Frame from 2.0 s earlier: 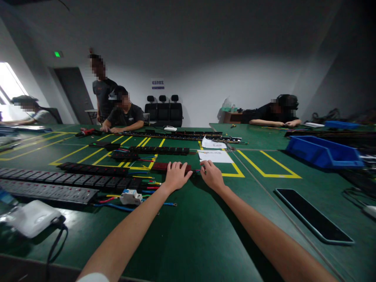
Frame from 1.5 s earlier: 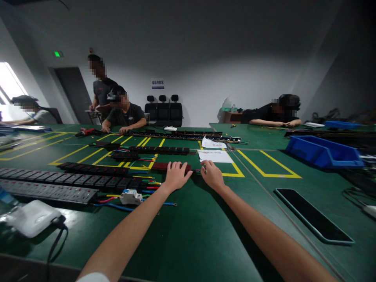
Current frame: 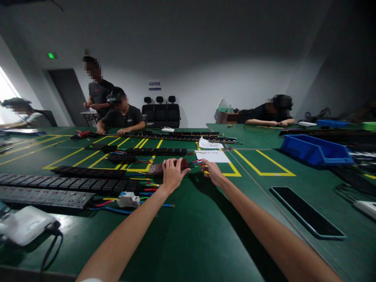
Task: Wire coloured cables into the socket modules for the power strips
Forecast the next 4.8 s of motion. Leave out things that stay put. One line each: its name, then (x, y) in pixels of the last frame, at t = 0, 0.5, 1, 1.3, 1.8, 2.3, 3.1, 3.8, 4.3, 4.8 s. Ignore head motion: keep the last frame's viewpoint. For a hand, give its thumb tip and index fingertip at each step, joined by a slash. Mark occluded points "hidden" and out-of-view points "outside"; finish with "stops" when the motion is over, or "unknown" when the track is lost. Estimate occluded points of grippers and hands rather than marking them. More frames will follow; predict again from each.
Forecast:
dark red socket module with coloured wires: (169, 167) (169, 166) (175, 169) (177, 169) (174, 171) (178, 171) (174, 171) stops
left hand: (190, 169)/(181, 159) (190, 168)/(182, 157) (188, 174)/(190, 160) (188, 172)/(190, 162) (188, 173)/(186, 164) (182, 172)/(189, 165) stops
right hand: (202, 159)/(199, 164) (204, 161)/(201, 163) (208, 160)/(207, 162) (211, 161)/(211, 160) (206, 161)/(209, 159) (209, 164)/(212, 161) (204, 163)/(207, 172) (204, 164)/(207, 169) (203, 164)/(208, 167) (200, 167)/(206, 168)

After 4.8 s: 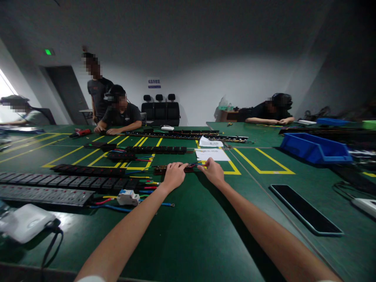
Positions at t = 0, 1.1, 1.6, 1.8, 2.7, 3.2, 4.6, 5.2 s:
left hand: (183, 170)/(188, 164) (183, 170)/(187, 164) (189, 172)/(187, 169) stops
right hand: (200, 166)/(206, 166) (200, 165)/(203, 169) (212, 157)/(211, 165) (203, 167)/(203, 170) (202, 165)/(206, 168) (199, 168)/(210, 172) (204, 166)/(196, 167) (203, 167)/(197, 169)

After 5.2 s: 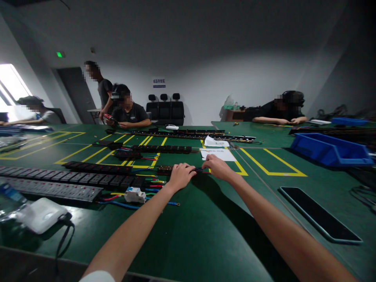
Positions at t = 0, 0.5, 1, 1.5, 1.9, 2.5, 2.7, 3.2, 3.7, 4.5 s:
right hand: (209, 167)/(202, 169) (208, 166)/(205, 164) (208, 163)/(217, 169) (207, 161)/(213, 165) (207, 161)/(214, 165) (207, 161)/(214, 166) (208, 162)/(214, 166) (208, 161)/(213, 165) (205, 162)/(210, 163) (209, 164)/(213, 169)

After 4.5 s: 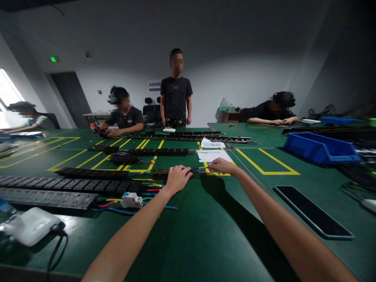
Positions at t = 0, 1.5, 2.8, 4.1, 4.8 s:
left hand: (192, 173)/(191, 169) (189, 168)/(188, 163) (190, 168)/(189, 162) (188, 167)/(187, 162) (190, 169)/(188, 166)
right hand: (207, 166)/(210, 171) (207, 158)/(204, 161) (210, 157)/(207, 162) (205, 159)/(203, 166) (205, 161)/(201, 165)

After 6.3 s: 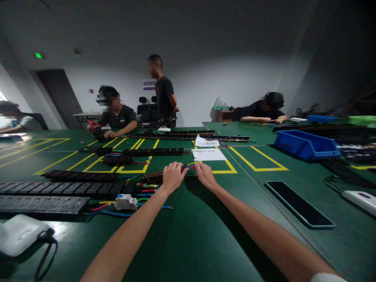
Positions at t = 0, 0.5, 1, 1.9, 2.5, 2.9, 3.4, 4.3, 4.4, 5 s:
right hand: (196, 163)/(194, 170) (198, 171)/(199, 174) (199, 165)/(205, 173) (199, 162)/(200, 170) (200, 163)/(199, 170) (197, 165)/(198, 171) stops

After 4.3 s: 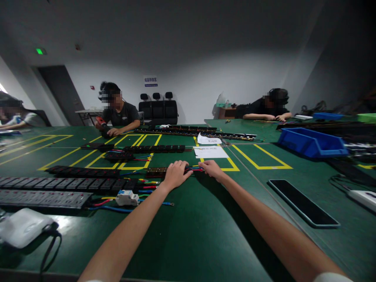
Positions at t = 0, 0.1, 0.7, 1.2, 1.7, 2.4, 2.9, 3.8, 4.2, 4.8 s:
dark red socket module with coloured wires: (167, 171) (167, 171) (167, 171) (167, 172) (167, 172) (167, 172) (167, 171) (173, 170) (173, 170) (174, 166)
right hand: (199, 163)/(199, 169) (199, 163)/(199, 169) (199, 163)/(200, 169) (199, 163)/(200, 169) (199, 163)/(200, 169) (199, 163)/(200, 169) (199, 163)/(200, 169) (206, 168)/(205, 164) (205, 165)/(205, 163) (205, 161)/(206, 164)

